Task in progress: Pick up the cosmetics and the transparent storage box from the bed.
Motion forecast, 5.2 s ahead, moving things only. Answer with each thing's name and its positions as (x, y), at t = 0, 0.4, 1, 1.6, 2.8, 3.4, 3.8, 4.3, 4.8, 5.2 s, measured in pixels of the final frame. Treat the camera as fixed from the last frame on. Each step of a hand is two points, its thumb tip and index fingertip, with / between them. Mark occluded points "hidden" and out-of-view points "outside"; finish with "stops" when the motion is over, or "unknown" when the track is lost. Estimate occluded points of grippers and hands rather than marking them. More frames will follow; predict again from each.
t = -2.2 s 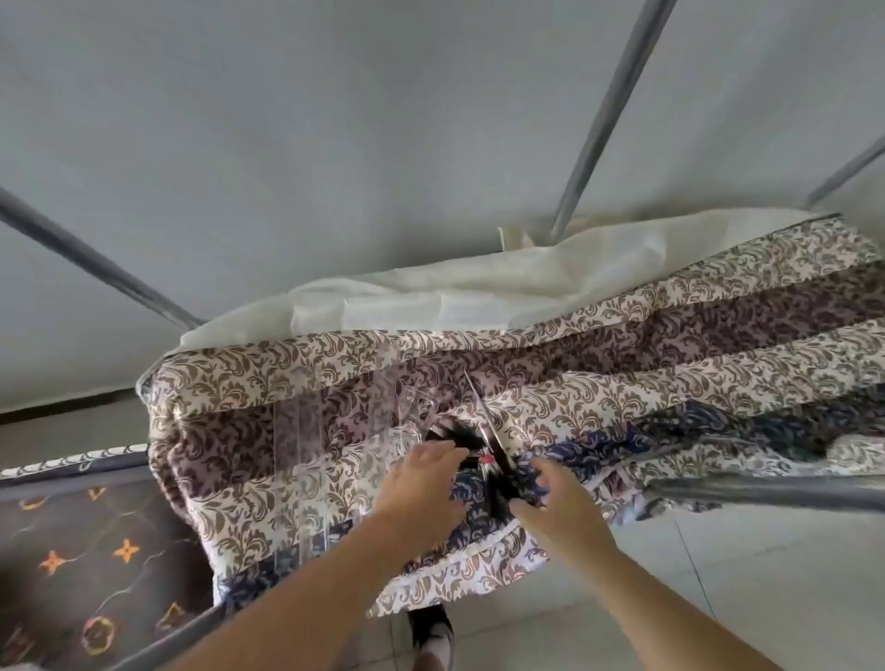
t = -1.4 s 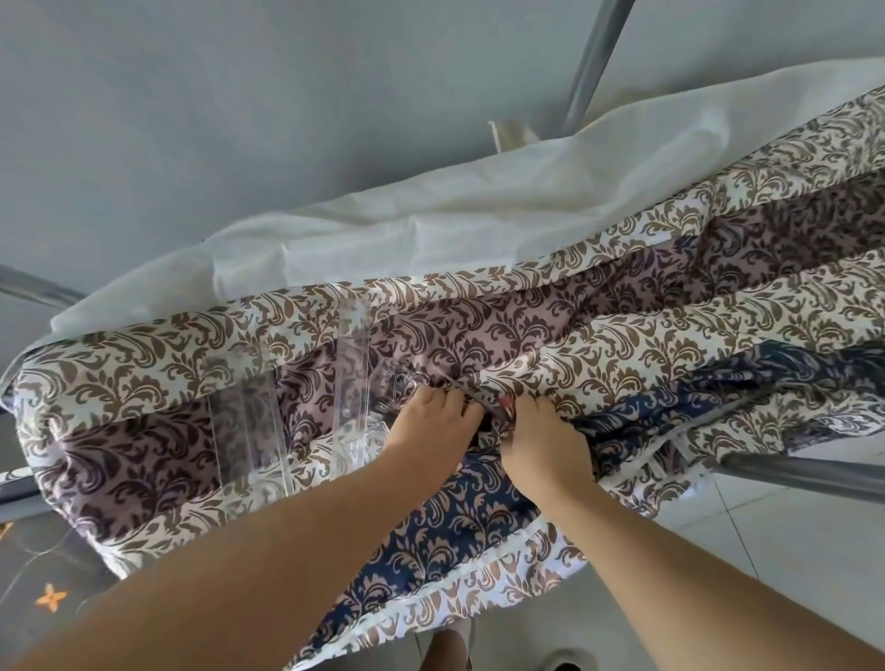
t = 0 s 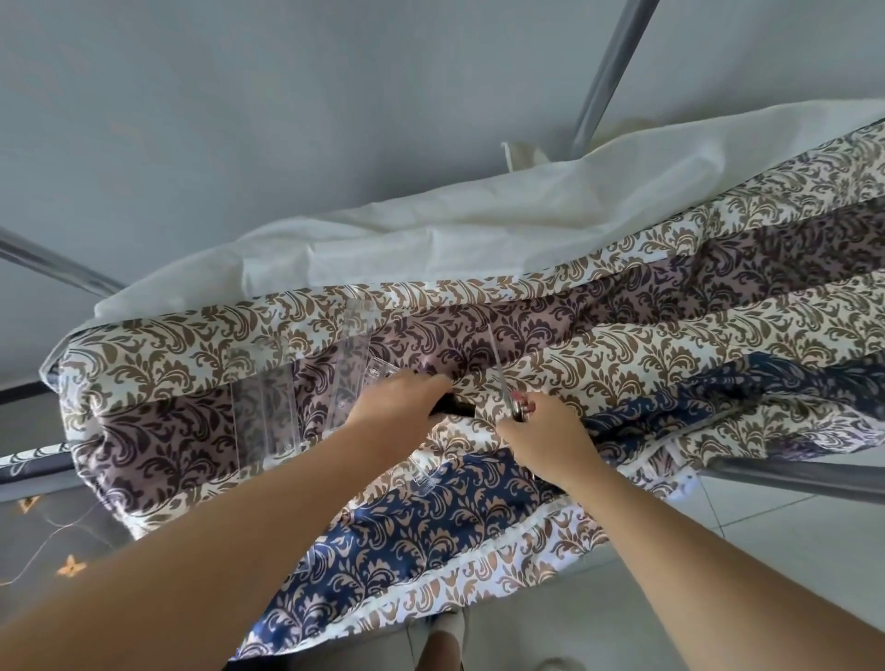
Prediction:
bunch of black lipsticks: (440, 403) (407, 352) hidden hidden hidden hidden hidden hidden hidden hidden
bunch of lipsticks with a makeup brush: (517, 404) (569, 420) hidden hidden hidden hidden hidden hidden hidden hidden
left hand: (441, 405)/(442, 394) (429, 344)/(420, 341) unknown
right hand: (505, 425)/(514, 431) (518, 394)/(521, 383) unknown

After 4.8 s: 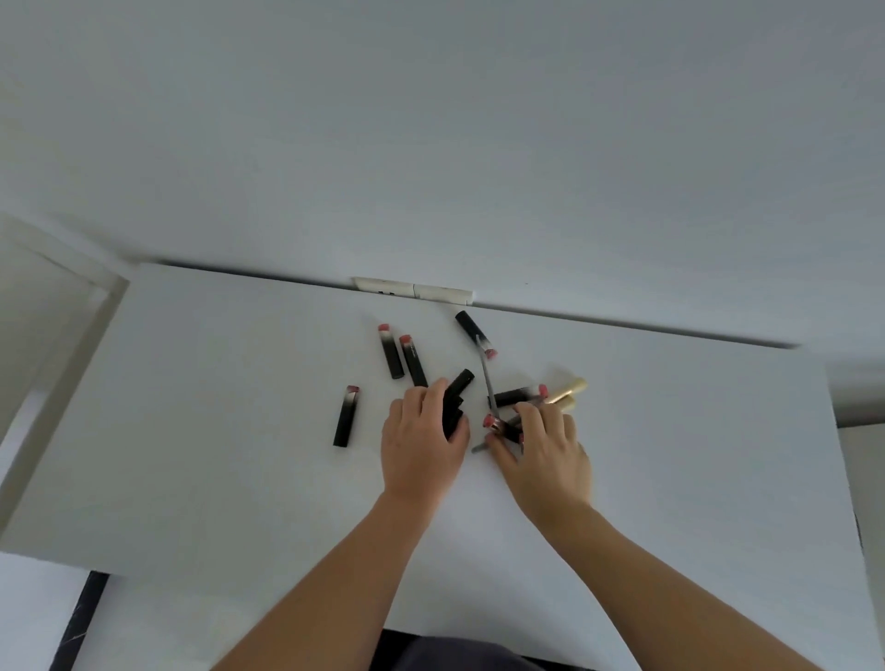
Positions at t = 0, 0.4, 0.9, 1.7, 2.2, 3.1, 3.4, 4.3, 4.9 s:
bunch of black lipsticks: (452, 401) (444, 414) (443, 407) (442, 424) (442, 424) hidden hidden hidden hidden
bunch of lipsticks with a makeup brush: (503, 429) (505, 424) (512, 424) (532, 465) (532, 465) hidden hidden hidden hidden
left hand: (460, 418)/(441, 386) (459, 420)/(433, 387) (457, 418)/(430, 386) (446, 446)/(452, 434) (608, 557)/(634, 562) outside outside unknown
right hand: (493, 438)/(518, 422) (501, 435)/(523, 413) (503, 431)/(529, 401) (617, 481)/(611, 466) outside outside outside unknown

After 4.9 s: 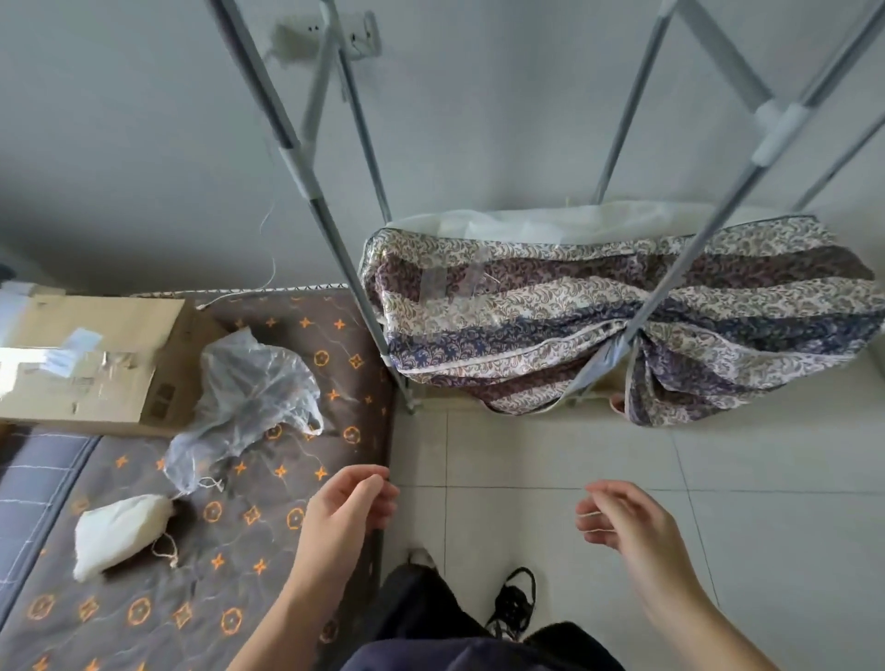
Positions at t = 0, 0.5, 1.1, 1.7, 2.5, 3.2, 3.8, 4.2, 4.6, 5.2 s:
pair of long clear plastic trays: (434, 281) (434, 281) (434, 281) (440, 288) (441, 280) (457, 249) (636, 445) outside outside hidden
long clear plastic tray: hidden (472, 283) (472, 283) (469, 286) (491, 274) (571, 268) outside outside hidden hidden
clear plastic side panel: hidden hidden (483, 281) (477, 288) (497, 277) (558, 286) outside outside hidden hidden
clear plastic side panel: hidden hidden hidden (478, 290) (499, 281) (561, 294) outside outside hidden hidden
left hand: (373, 482)/(390, 481) (411, 308)/(416, 311) (435, 301)/(411, 295) (455, 304)/(429, 302) (452, 298)/(438, 286) (458, 280)/(449, 260) (606, 484)/(633, 443) outside outside unknown
right hand: (594, 495)/(586, 497) (545, 351)/(539, 350) (475, 284)/(498, 294) (458, 291)/(470, 297) (482, 277)/(492, 276) (543, 276)/(560, 281) (690, 635)/outside outside unknown

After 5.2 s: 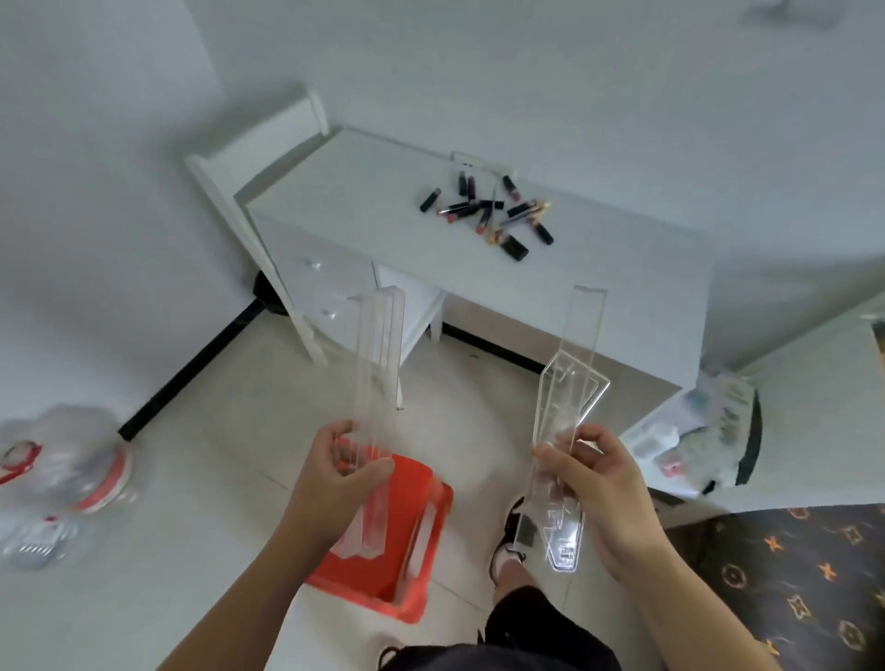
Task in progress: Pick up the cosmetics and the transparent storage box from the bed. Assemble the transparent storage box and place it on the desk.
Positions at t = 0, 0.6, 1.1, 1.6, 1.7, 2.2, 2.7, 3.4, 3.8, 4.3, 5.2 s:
pair of long clear plastic trays: (369, 422) (461, 251) (468, 217) (470, 197) (471, 200) (471, 203) (470, 207) (457, 210) (463, 213) (466, 216) (458, 226)
long clear plastic tray: (566, 415) (603, 248) (588, 250) (558, 251) (557, 251) (555, 238) (548, 247) stops
clear plastic side panel: (568, 457) (617, 268) (601, 266) (559, 255) (559, 254) (558, 241) (557, 247) (557, 247) (564, 255) (563, 248) hidden
clear plastic side panel: (573, 461) (621, 269) (603, 267) (561, 256) (561, 255) (560, 240) (558, 248) (558, 248) (569, 258) (582, 243) (611, 266)
left hand: (387, 463)/(367, 430) (480, 287)/(453, 268) (483, 231)/(454, 224) (469, 216)/(456, 199) (469, 220)/(457, 198) (471, 227)/(455, 200) (475, 220)/(456, 197) (440, 209)/(435, 196) (456, 213)/(447, 189) (465, 210)/(459, 190) (559, 229)/(559, 222)
right hand: (539, 453)/(555, 445) (591, 268)/(604, 262) (576, 260)/(588, 261) (552, 251)/(562, 256) (553, 249)/(563, 254) (551, 234)/(571, 242) (554, 235)/(578, 236) (562, 253)/(580, 250) (564, 257)/(577, 256) (584, 237)/(583, 249) (546, 234)/(576, 229)

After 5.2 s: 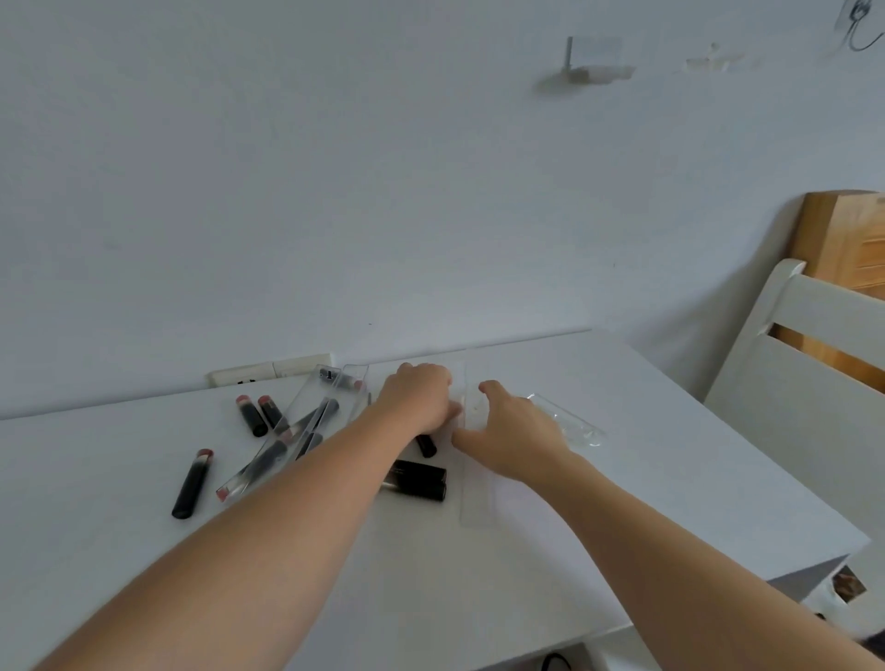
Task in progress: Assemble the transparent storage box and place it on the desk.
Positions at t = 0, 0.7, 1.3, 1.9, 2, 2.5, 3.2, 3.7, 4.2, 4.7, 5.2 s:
long clear plastic tray: (477, 443) (536, 384) (543, 387) (489, 376) (461, 381) (373, 411) (351, 402) (345, 407) (335, 384) (329, 366) (333, 366)
clear plastic side panel: hidden (491, 408) (496, 407) (358, 366) (324, 370) (225, 399) (226, 404) (221, 419) (199, 428) (197, 439) (199, 435)
clear plastic side panel: (567, 419) (567, 419) (567, 419) (567, 419) (567, 419) (567, 419) (567, 419) (567, 419) (567, 419) (567, 419) (514, 399)
left hand: (455, 404)/(444, 394) (484, 421)/(467, 407) (495, 418)/(456, 378) (380, 363)/(381, 353) (331, 342)/(340, 360) (216, 360)/(252, 363) (224, 364)/(264, 372) (231, 385)/(251, 380) (199, 371)/(222, 386) (190, 383)/(213, 400) (194, 382)/(220, 395)
right hand: (456, 425)/(483, 392) (543, 385)/(536, 366) (548, 394)/(539, 368) (504, 374)/(472, 367) (459, 366)/(442, 375) (378, 404)/(357, 410) (387, 402)/(364, 401) (385, 410)/(364, 410) (431, 351)/(426, 341) (508, 426)/(539, 385) (484, 356)/(500, 367)

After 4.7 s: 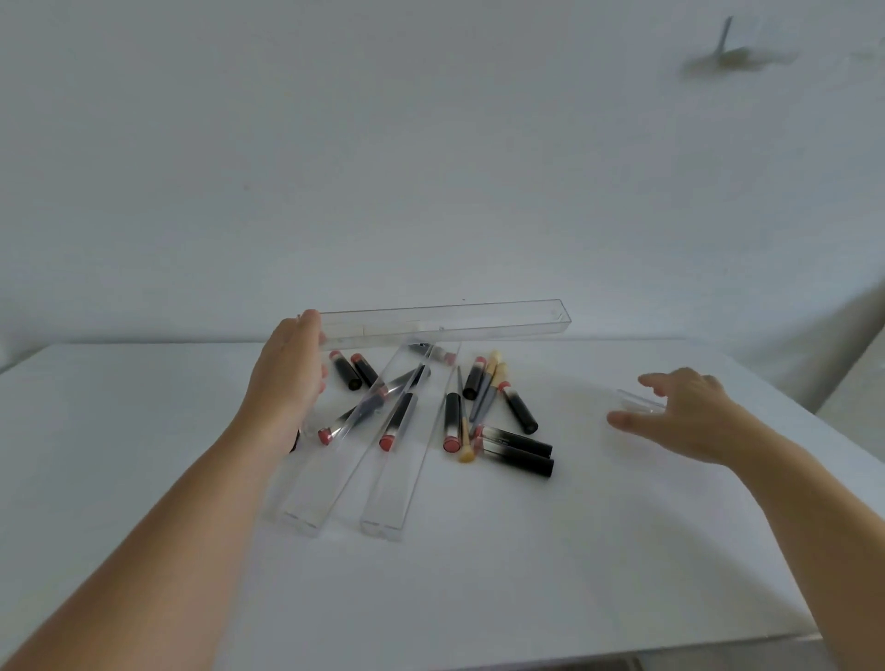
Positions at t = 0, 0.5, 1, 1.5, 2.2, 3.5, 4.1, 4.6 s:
long clear plastic tray: (442, 322) (446, 323) (452, 330) (457, 331) (459, 334) (459, 343) (445, 361) (445, 403)
clear plastic side panel: (312, 374) (315, 370) (321, 374) (329, 375) (334, 376) (322, 378) (297, 419) (282, 463)
clear plastic side panel: (642, 404) (635, 382) (578, 373) (586, 375) (590, 372) (582, 384) (577, 391) (635, 501)
left hand: (312, 318)/(326, 341) (317, 317)/(333, 337) (323, 319)/(338, 338) (333, 320)/(347, 338) (335, 322)/(349, 340) (328, 311)/(346, 340) (302, 328)/(322, 362) (282, 371)/(313, 405)
right hand: (611, 416)/(641, 382) (599, 337)/(606, 354) (597, 307)/(538, 347) (598, 305)/(546, 343) (590, 314)/(552, 343) (579, 323)/(572, 336) (444, 421)/(420, 415) (461, 447)/(437, 374)

